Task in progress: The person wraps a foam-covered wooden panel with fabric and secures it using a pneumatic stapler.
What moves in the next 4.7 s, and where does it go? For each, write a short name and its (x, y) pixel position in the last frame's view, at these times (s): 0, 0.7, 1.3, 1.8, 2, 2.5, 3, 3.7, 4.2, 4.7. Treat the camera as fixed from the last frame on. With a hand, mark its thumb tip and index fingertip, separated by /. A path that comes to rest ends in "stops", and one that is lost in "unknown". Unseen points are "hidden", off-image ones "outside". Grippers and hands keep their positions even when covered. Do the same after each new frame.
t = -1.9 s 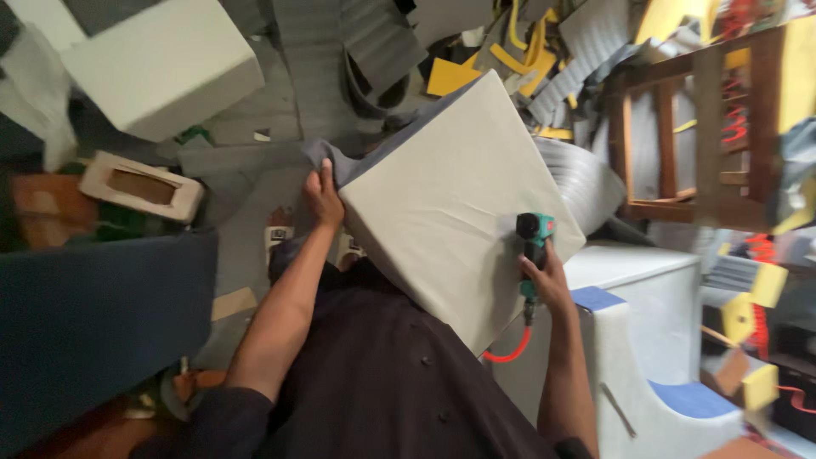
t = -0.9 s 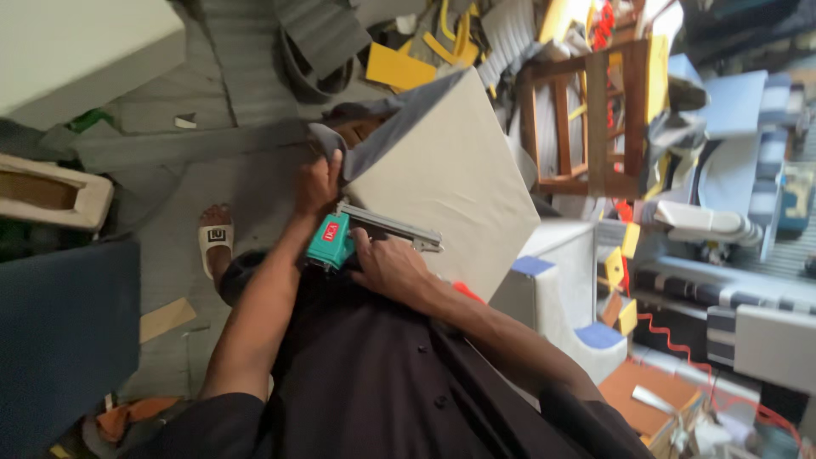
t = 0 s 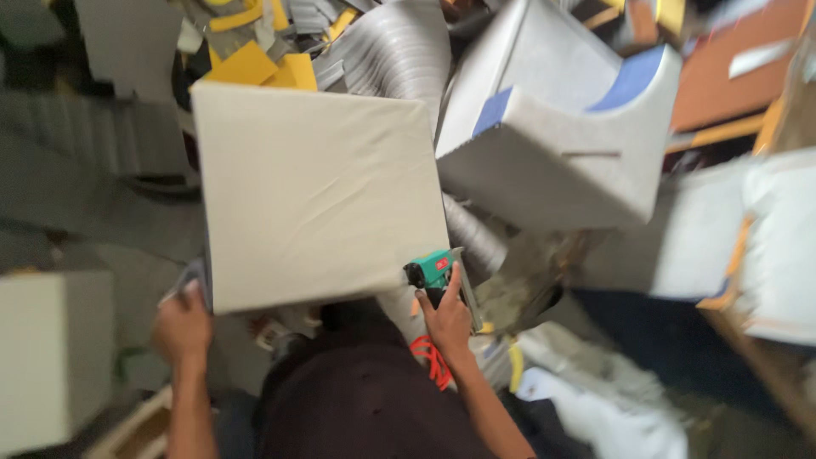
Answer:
wooden seat panel with cream and grey fabric cover: (319, 198) (328, 222) (323, 229) (336, 213) (353, 221) (357, 225) (369, 211) (367, 205) (347, 179) (354, 175)
teal pneumatic stapler with orange coiled hose: (437, 280) (450, 307) (414, 402) (366, 331) (368, 326) (369, 320) (386, 320) (379, 305) (369, 286) (332, 279)
left hand: (186, 286)/(185, 301) (397, 158)/(399, 132) (388, 149)/(367, 145) (378, 235)/(407, 218) (385, 296)/(417, 282) (383, 301)/(418, 291) (385, 282)/(429, 264) (376, 273)/(430, 247) (297, 248)/(325, 221) (284, 256)/(332, 213)
right hand: (419, 292)/(460, 261) (422, 308)/(457, 315) (424, 396)/(408, 397) (361, 318)/(359, 321) (353, 308)/(352, 315) (355, 303)/(359, 309) (376, 313)/(372, 318) (371, 303)/(370, 299) (356, 285)/(357, 280) (318, 283)/(326, 274)

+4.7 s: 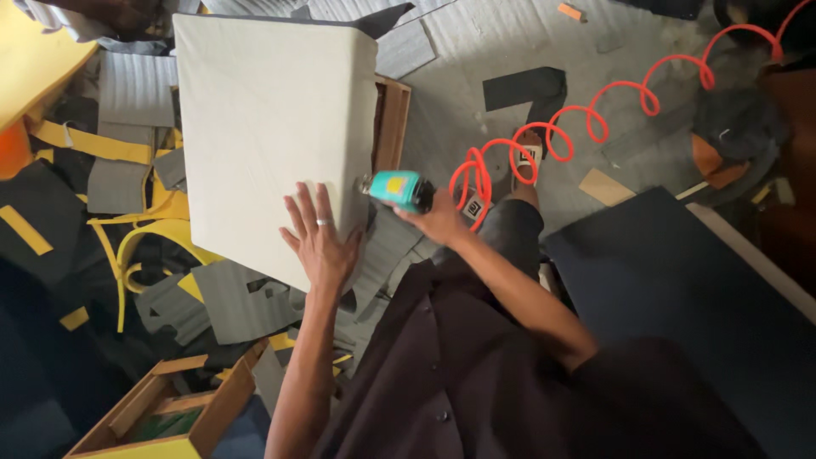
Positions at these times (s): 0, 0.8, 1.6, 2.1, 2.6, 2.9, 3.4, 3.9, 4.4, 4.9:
wooden seat panel with cream and grey fabric cover: (281, 147) (280, 155) (277, 154) (334, 142) (269, 160) (286, 144) (308, 157) (340, 184) (351, 189) (420, 168)
teal pneumatic stapler with orange coiled hose: (400, 191) (382, 257) (391, 270) (343, 83) outside outside outside stops
left hand: (359, 232)/(318, 183) (350, 279)/(298, 230) (348, 294)/(304, 239) (392, 229)/(364, 192) (246, 96)/(218, 104) (241, 103)/(237, 114) (281, 117)/(292, 126) (344, 107)/(342, 121) (367, 209)/(369, 207) (394, 223)/(391, 214)
right hand: (396, 210)/(396, 194) (397, 266)/(389, 246) (409, 275)/(401, 253) (455, 25)/outside unknown

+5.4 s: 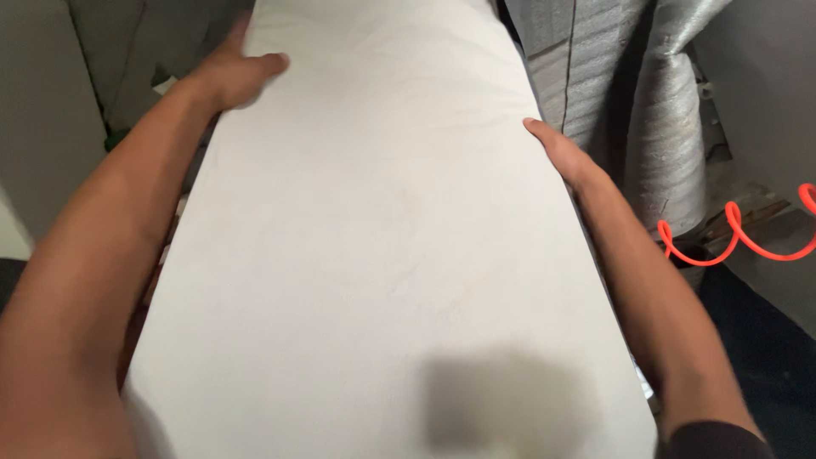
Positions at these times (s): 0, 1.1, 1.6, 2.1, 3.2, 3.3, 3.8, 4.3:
wooden seat panel with cream and grey fabric cover: (389, 229) outside (477, 155) (491, 190) (579, 259) (554, 261) (571, 337) (619, 358)
left hand: (282, 59)/(256, 32) outside (257, 113)/(293, 87) (331, 299)/(330, 274) (360, 394)/(356, 371) (343, 402)/(339, 384) outside/(264, 449) outside
right hand: (529, 120)/(525, 116) (787, 111)/(730, 50) (659, 208)/(632, 165) (728, 295)/(694, 266) (785, 323)/outside (779, 307)/(807, 288) outside outside

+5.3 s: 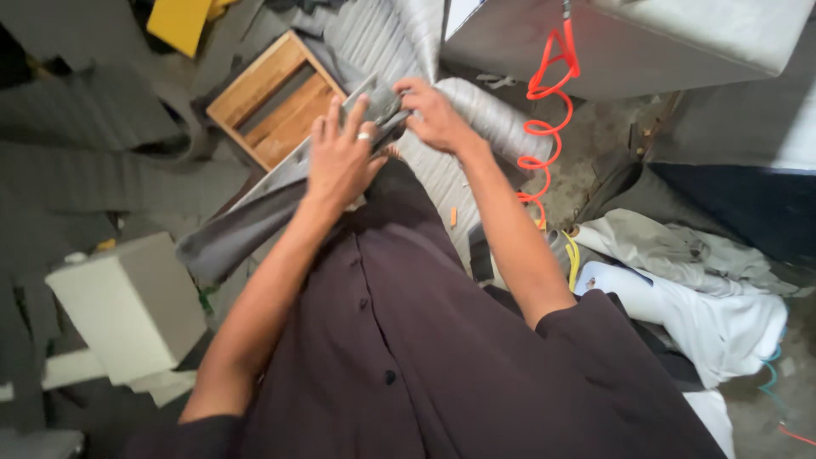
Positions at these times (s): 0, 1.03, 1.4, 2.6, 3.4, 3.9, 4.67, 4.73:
wooden seat panel with cream and grey fabric cover: (287, 159) (308, 116) (318, 113) (342, 117) (333, 121) (353, 108) (362, 88) (353, 98)
left hand: (374, 158)/(362, 129) (349, 89)/(328, 103) (359, 80)/(347, 93) (351, 78)/(332, 102) (353, 71)/(333, 89) (345, 62)/(326, 84) (359, 59)/(350, 78) (355, 65)/(345, 84)
right hand: (405, 123)/(400, 111) (371, 86)/(374, 81) (388, 88)/(385, 73) (376, 121)/(363, 119) (383, 124)/(367, 108) (389, 101)/(374, 83) (368, 98)/(351, 86) (380, 108)/(358, 90)

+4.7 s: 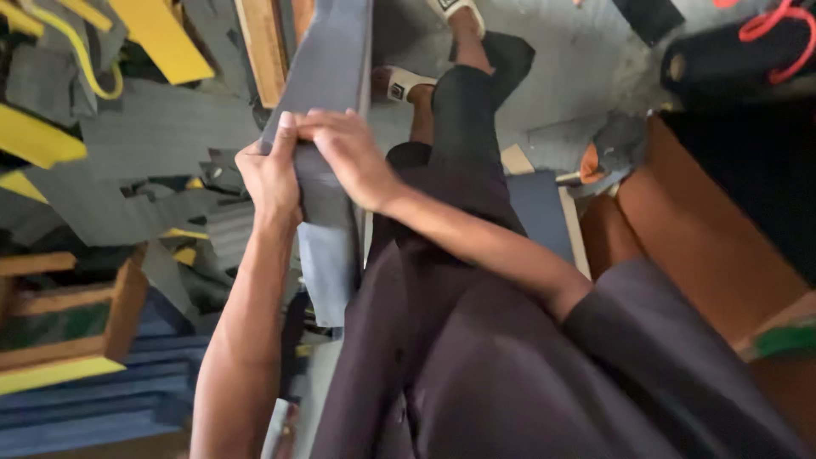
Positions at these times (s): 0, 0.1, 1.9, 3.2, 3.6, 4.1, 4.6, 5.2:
wooden seat panel with cream and grey fabric cover: (319, 128) (323, 132) (350, 199) (364, 193) (306, 218) (329, 219) (341, 252) (342, 296)
teal pneumatic stapler with orange coiled hose: hidden hidden hidden outside (357, 47) (425, 79) (483, 196) (421, 359)
left hand: (286, 114)/(300, 127) (290, 121)/(302, 137) (390, 85)/(401, 122) (353, 44)/(378, 68) (295, 254)/(301, 247) (311, 277)/(328, 288) (311, 272)/(319, 289) (319, 321)/(323, 318)
right hand: (333, 136)/(309, 130) (357, 98)/(323, 90) unknown

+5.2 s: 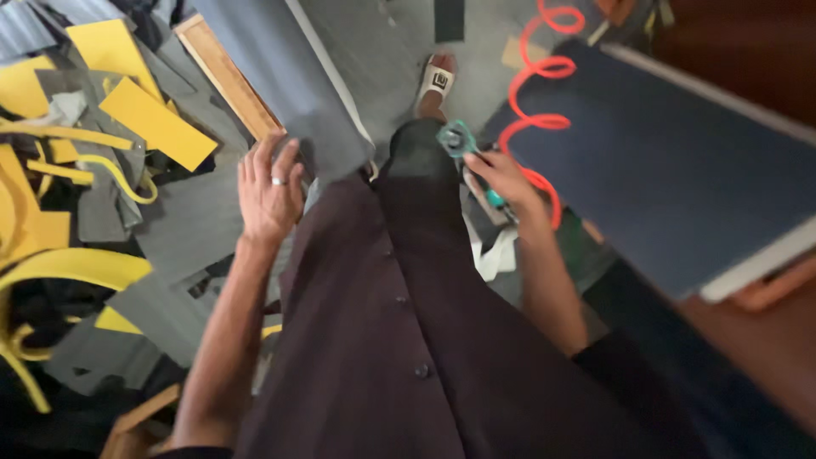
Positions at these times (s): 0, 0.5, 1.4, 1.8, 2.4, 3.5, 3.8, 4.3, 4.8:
wooden seat panel with cream and grey fabric cover: (281, 83) (311, 39) (318, 69) (317, 34) (298, 41) (304, 63) (289, 56) (249, 27) (223, 4)
left hand: (290, 157)/(288, 146) (334, 182)/(357, 170) (277, 216)/(305, 185) (329, 196)/(326, 191) (324, 189)/(335, 184) (284, 165)/(295, 161) (284, 168)/(290, 165) (287, 183)/(302, 177) (299, 187)/(306, 181)
right hand: (468, 155)/(468, 171) (471, 179)/(470, 199) unknown

